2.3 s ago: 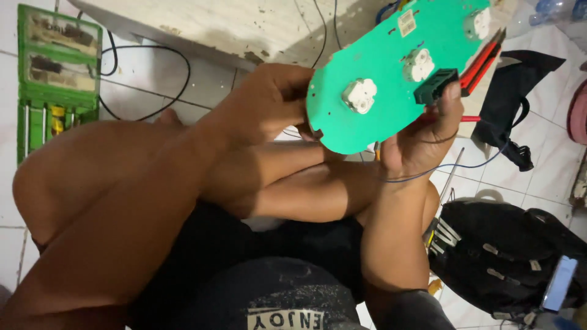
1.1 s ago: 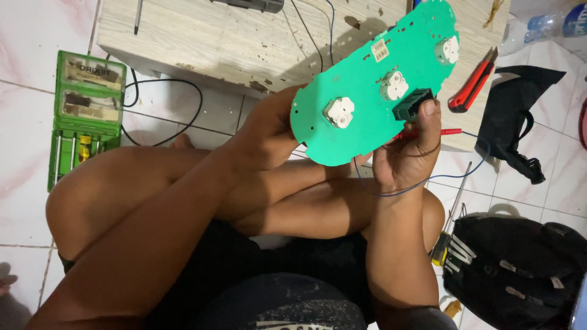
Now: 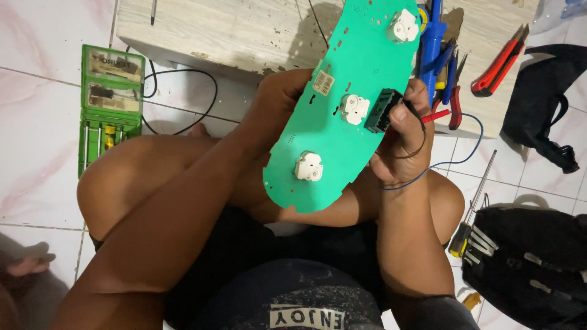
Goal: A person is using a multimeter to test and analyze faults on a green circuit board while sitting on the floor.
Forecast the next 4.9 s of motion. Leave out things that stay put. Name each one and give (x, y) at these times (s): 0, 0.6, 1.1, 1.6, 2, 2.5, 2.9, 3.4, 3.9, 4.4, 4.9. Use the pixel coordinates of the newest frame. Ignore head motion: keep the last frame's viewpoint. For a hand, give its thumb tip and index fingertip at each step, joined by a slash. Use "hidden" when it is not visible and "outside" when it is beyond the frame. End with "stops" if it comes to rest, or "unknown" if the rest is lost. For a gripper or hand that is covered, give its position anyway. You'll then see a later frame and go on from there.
green circuit board: (347, 96) (345, 98) (348, 106) (348, 108) (347, 108) (344, 110) (345, 109) (358, 100) (357, 105) (353, 105) (349, 110)
red multimeter probe: (429, 118) (428, 118) (432, 120) (432, 121) (430, 121) (428, 123) (430, 123) (439, 124) (442, 126) (439, 123) (442, 121)
black multimeter probe: (410, 108) (409, 109) (414, 113) (413, 114) (412, 115) (410, 117) (409, 115) (419, 114) (419, 119) (420, 117) (424, 119)
left hand: (329, 104)/(332, 95) (332, 110)/(333, 107) (329, 117)/(334, 101) (328, 119)/(336, 102) (325, 124)/(329, 110) (323, 118)/(326, 107) (320, 119)/(324, 105) (324, 112)/(330, 107) (324, 118)/(330, 109) (325, 122)/(338, 103) (333, 129)/(335, 116)
right hand: (394, 109)/(408, 95) (394, 110)/(407, 93) (399, 119)/(410, 98) (397, 122)/(410, 98) (396, 122)/(408, 97) (394, 123)/(403, 98) (393, 125)/(404, 100) (406, 122)/(416, 99) (405, 125)/(412, 98) (402, 125)/(413, 104) (395, 125)/(415, 102)

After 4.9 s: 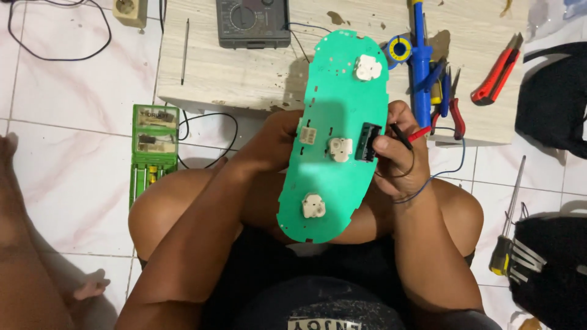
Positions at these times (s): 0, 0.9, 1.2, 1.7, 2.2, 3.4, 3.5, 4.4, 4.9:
green circuit board: (334, 136) (315, 167) (312, 164) (313, 167) (316, 167) (320, 166) (319, 167) (335, 122) (337, 112)
red multimeter probe: (416, 136) (390, 149) (387, 146) (387, 145) (390, 144) (392, 141) (392, 143) (407, 132) (405, 131)
black multimeter probe: (400, 136) (376, 153) (372, 150) (373, 149) (375, 148) (377, 145) (376, 147) (395, 132) (398, 131)
left hand: (324, 153)/(325, 141) (306, 118)/(306, 110) (303, 114)/(301, 115) (299, 107)/(296, 110) (299, 106)/(298, 110) (304, 114)/(308, 110) (305, 114)/(307, 111) (295, 106)/(310, 105) (305, 118)/(307, 94)
right hand: (373, 144)/(392, 122) (348, 167)/(365, 135) (346, 163)/(360, 135) (346, 165)/(360, 134) (351, 162)/(365, 133) (357, 162)/(366, 132) (356, 163)/(367, 133) (375, 133)/(389, 119) (381, 122)/(391, 118)

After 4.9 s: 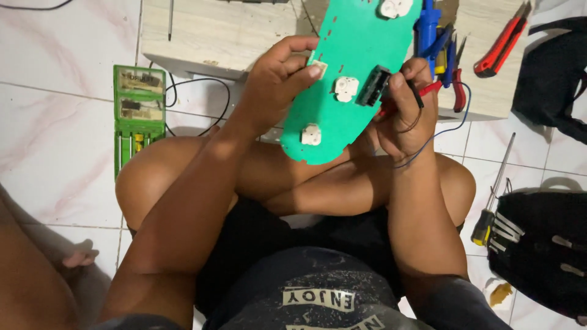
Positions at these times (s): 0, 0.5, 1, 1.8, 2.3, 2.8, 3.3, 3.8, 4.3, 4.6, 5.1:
green circuit board: (350, 69) (331, 63) (293, 22) (319, 19) (303, 37) (316, 1) (334, 27) outside outside (359, 25) (347, 22)
red multimeter probe: (422, 93) (408, 89) (362, 51) (411, 71) (402, 92) (395, 107) (437, 86) (415, 106) (385, 142) (364, 167) (319, 219)
black multimeter probe: (415, 93) (399, 87) (400, 78) (402, 62) hidden hidden hidden hidden hidden hidden hidden
left hand: (314, 74)/(318, 48) (302, 58)/(299, 30) (245, 53)/(247, 10) (316, 66)/(330, 13) (258, 27)/(285, 30) (285, 13)/(307, 0) (309, 70)/(311, 53) outside (331, 45)/(339, 47) (331, 46)/(334, 38) (324, 34)/(322, 28)
right hand: (398, 81)/(407, 78) (378, 73)/(396, 71) (331, 43)/(347, 35) (391, 38)/(402, 37) (381, 57)/(377, 45) (371, 91)/(378, 82) (420, 66)/(431, 66) (364, 122)/(373, 91) (247, 228)/(237, 231) (215, 203)/(208, 198) (296, 226)/(297, 214)

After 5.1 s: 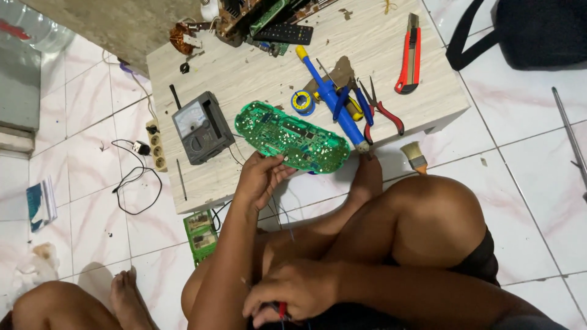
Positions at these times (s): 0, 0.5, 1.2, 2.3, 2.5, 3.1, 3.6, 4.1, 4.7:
red multimeter probe: (282, 310) (302, 242) (325, 191) (324, 132) (326, 137) (305, 137) (301, 139) (296, 142) (295, 144)
black multimeter probe: hidden hidden hidden (247, 162) (231, 159) (252, 166) (256, 163) stops
left hand: (277, 159)/(277, 155) (275, 154)/(261, 146) (288, 200)/(293, 189) (251, 157)/(254, 147) (272, 166)/(217, 148) (256, 161)/(254, 155) (264, 162)/(271, 170) (263, 156)/(264, 150) (262, 159)/(261, 153)
right hand: (262, 322)/(252, 313) (276, 242)/(258, 230) (308, 190)/(299, 173) (319, 134)/(320, 127) (325, 143)/(321, 135) (309, 141)/(304, 134) (303, 142)/(299, 138) (294, 146)/(290, 142) (293, 149)/(289, 144)

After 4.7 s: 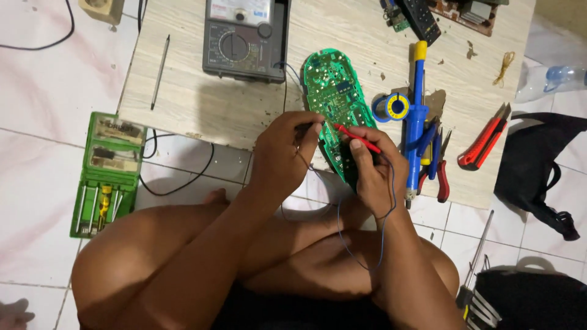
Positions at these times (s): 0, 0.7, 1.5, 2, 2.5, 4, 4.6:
right hand: (352, 142)/(349, 131) (351, 143)/(348, 134) (352, 142)/(348, 132) (350, 141)/(346, 130) (350, 141)/(346, 132) (362, 149)/(356, 143) (365, 142)/(360, 132)

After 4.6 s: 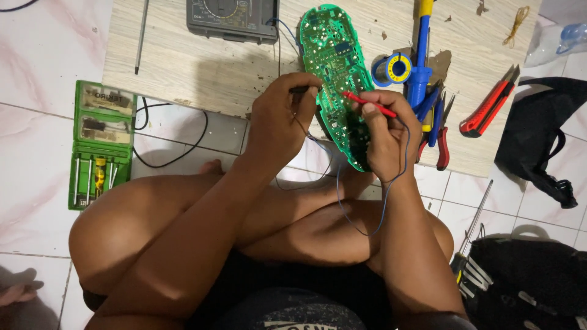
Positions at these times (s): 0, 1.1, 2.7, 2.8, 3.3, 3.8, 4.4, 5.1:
red multimeter probe: (370, 104) (358, 106) (375, 106) (381, 97) (380, 109) (349, 90) (375, 67) (435, 128)
black multimeter probe: (303, 89) (303, 90) (301, 84) (294, 74) hidden hidden (305, 25) (333, 90)
left hand: (313, 93)/(316, 84) (312, 93)/(316, 82) (309, 85)/(314, 76) (299, 76)/(302, 69) (291, 62)/(292, 54) (284, 19)/(289, 15) (309, 37)/(314, 25) (337, 87)/(341, 80)
right hand: (367, 107)/(362, 96) (355, 107)/(350, 99) (369, 107)/(366, 98) (367, 100)/(374, 93) (365, 85)/(368, 77) (335, 61)/(337, 54) (356, 58)/(355, 51) (430, 110)/(431, 84)

